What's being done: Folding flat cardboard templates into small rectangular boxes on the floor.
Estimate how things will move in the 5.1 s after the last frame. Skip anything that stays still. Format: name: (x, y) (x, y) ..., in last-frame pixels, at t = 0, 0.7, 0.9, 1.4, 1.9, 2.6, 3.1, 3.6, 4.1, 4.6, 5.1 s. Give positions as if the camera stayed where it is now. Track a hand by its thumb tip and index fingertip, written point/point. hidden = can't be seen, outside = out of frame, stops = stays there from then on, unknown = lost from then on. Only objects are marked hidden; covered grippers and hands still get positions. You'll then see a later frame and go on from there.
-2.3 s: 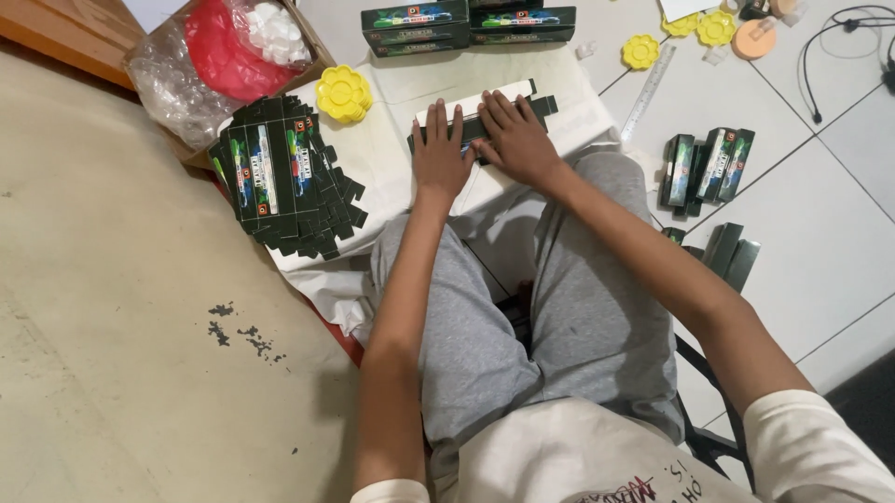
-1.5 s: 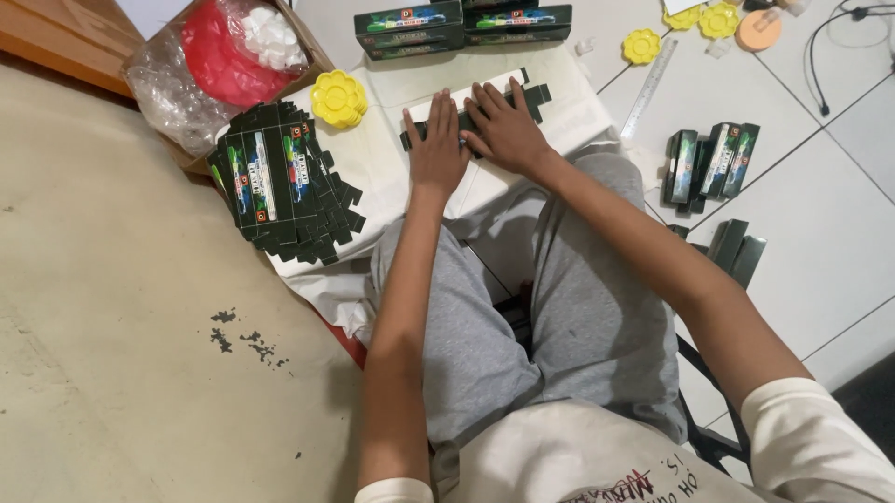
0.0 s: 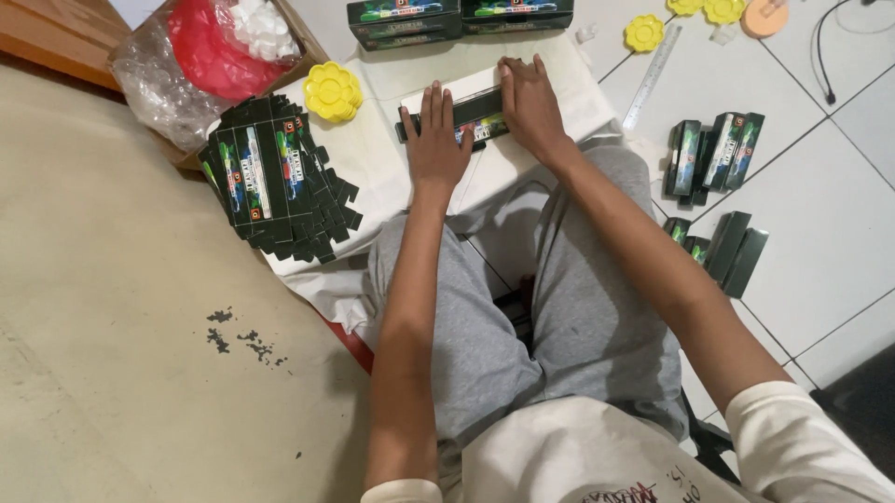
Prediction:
left hand: (470, 126)/(443, 92) (482, 106)/(471, 77) (477, 117)/(450, 87) (438, 121)/(413, 97) (458, 118)/(451, 96) (468, 124)/(451, 96) (473, 126)/(458, 91) (476, 122)/(459, 89) (456, 138)/(433, 101) (454, 139)/(440, 100) (461, 138)/(450, 104)
right hand: (506, 72)/(501, 67) (479, 97)/(475, 74) (484, 96)/(478, 78) (482, 100)/(477, 78) (460, 111)/(449, 87) (507, 69)/(492, 69) (481, 94)/(476, 82) (486, 96)/(478, 81) (488, 96)/(477, 83) (484, 109)/(474, 82) (461, 120)/(450, 96)

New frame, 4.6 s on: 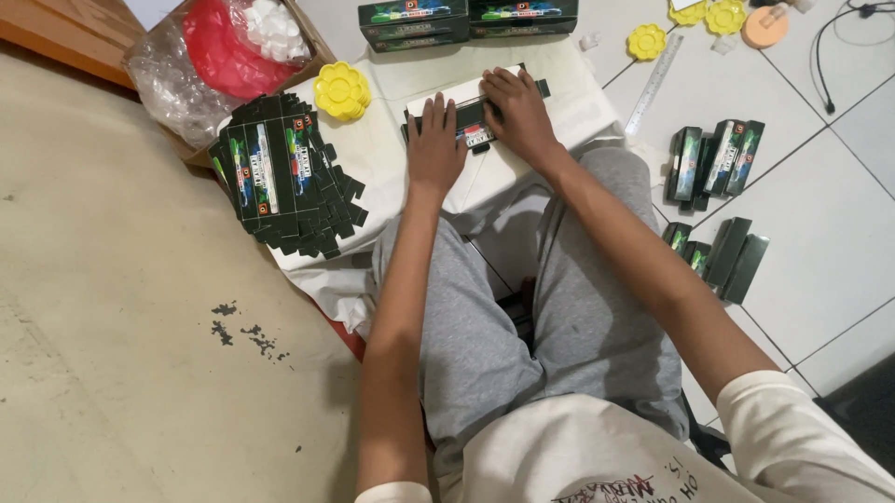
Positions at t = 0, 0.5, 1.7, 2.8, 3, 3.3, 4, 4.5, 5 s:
left hand: (461, 138)/(448, 101) (467, 137)/(458, 105) (481, 117)/(459, 83) (439, 124)/(417, 101) (464, 129)/(453, 96) (472, 131)/(456, 99) (479, 130)/(455, 102) (485, 123)/(487, 88) (458, 128)/(442, 101)
right hand: (490, 109)/(482, 83) (468, 119)/(457, 95) (490, 110)/(487, 78) (491, 108)/(487, 78) (491, 108)/(486, 79) (480, 110)/(471, 82) (508, 96)/(504, 73) (483, 101)/(496, 81) (486, 100)/(497, 82)

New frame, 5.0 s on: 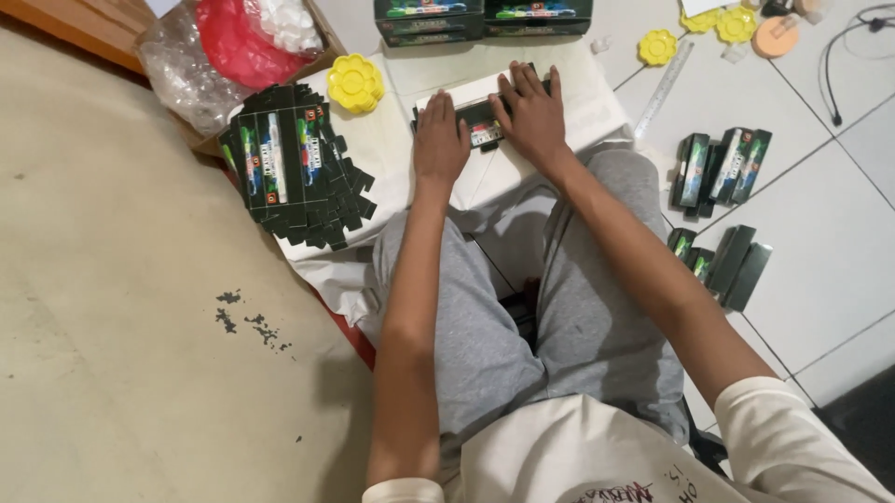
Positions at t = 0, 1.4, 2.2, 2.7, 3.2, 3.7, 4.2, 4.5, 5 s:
left hand: (461, 124)/(446, 95) (478, 127)/(464, 91) (481, 127)/(460, 92) (487, 111)/(481, 82) (477, 119)/(452, 94) (470, 121)/(452, 85) (478, 127)/(470, 91) (485, 125)/(469, 86) (488, 119)/(465, 88)
right hand: (491, 97)/(503, 78) (483, 92)/(474, 83) (505, 83)/(507, 63) (485, 97)/(484, 81) (486, 97)/(487, 81) (487, 102)/(489, 81) (474, 100)/(467, 79) (488, 85)/(479, 80) (515, 72)/(513, 65)

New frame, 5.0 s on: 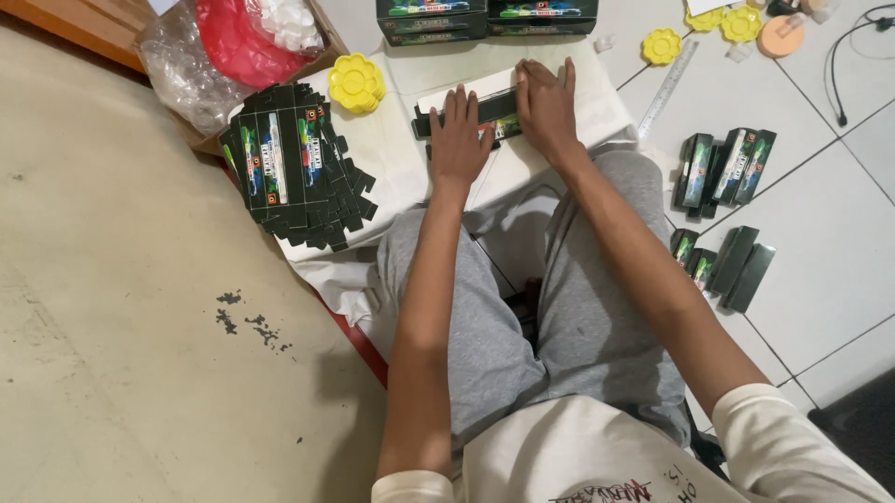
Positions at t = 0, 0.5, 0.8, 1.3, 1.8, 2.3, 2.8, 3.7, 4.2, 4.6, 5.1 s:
left hand: (492, 123)/(468, 92) (490, 123)/(486, 86) (479, 125)/(469, 91) (443, 133)/(424, 102) (471, 135)/(467, 98) (481, 126)/(465, 97) (480, 128)/(464, 98) (463, 132)/(442, 96) (468, 138)/(459, 100) (470, 132)/(456, 100) (475, 127)/(453, 97)
right hand: (520, 76)/(517, 69) (497, 95)/(495, 86) (500, 91)/(497, 88) (499, 92)/(495, 85) (480, 99)/(473, 81) (495, 83)/(486, 84) (498, 93)/(490, 83) (490, 100)/(486, 93) (483, 106)/(477, 85) (482, 101)/(474, 89) (498, 96)/(503, 80)

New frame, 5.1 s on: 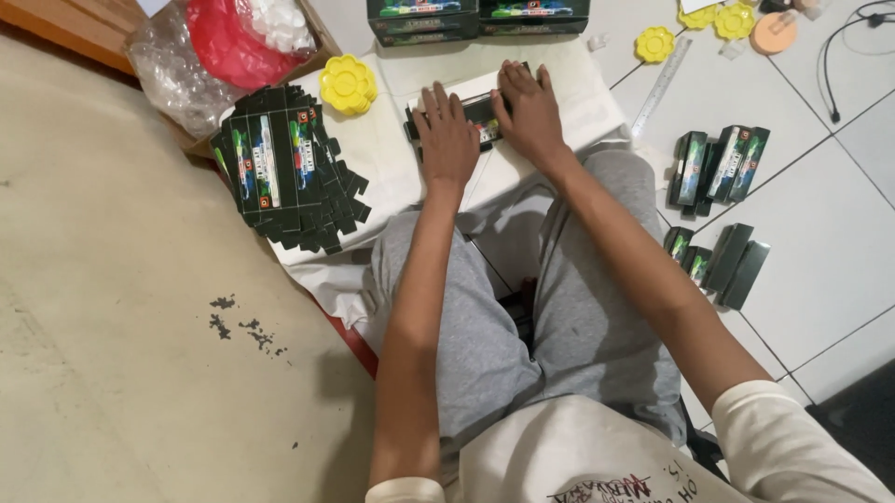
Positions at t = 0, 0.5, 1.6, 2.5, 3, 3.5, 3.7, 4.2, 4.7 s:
left hand: (471, 124)/(448, 95) (498, 114)/(487, 82) (452, 119)/(427, 103) (464, 128)/(429, 101) (462, 131)/(423, 104) (493, 120)/(490, 80) (494, 117)/(485, 85) (475, 116)/(458, 89) (438, 126)/(422, 98)
right hand: (494, 93)/(499, 77) (504, 89)/(504, 72) (503, 101)/(504, 72) (468, 109)/(456, 90) (516, 91)/(513, 71) (506, 102)/(508, 73) stops

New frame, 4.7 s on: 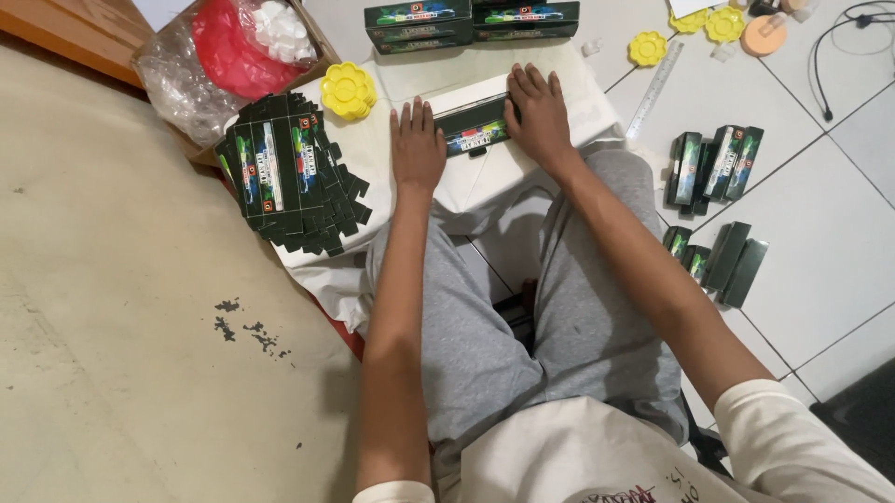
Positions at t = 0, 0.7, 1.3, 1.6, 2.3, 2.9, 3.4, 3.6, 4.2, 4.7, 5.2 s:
left hand: (440, 131)/(424, 104) (444, 120)/(432, 121) (449, 119)/(442, 100) (447, 117)/(445, 108) (455, 136)/(450, 116) (478, 139)/(459, 102) (473, 135)/(458, 98) (475, 134)/(460, 98) (470, 131)/(460, 100) (473, 126)/(460, 93) (475, 125)/(458, 97)
right hand: (510, 103)/(510, 76) (487, 102)/(488, 101) (489, 107)/(484, 89) (491, 103)/(489, 97) (496, 116)/(485, 113) (484, 126)/(485, 97) (488, 118)/(485, 95) (481, 118)/(477, 92) (468, 115)/(462, 84) (468, 111)/(462, 87) (485, 93)/(475, 85)

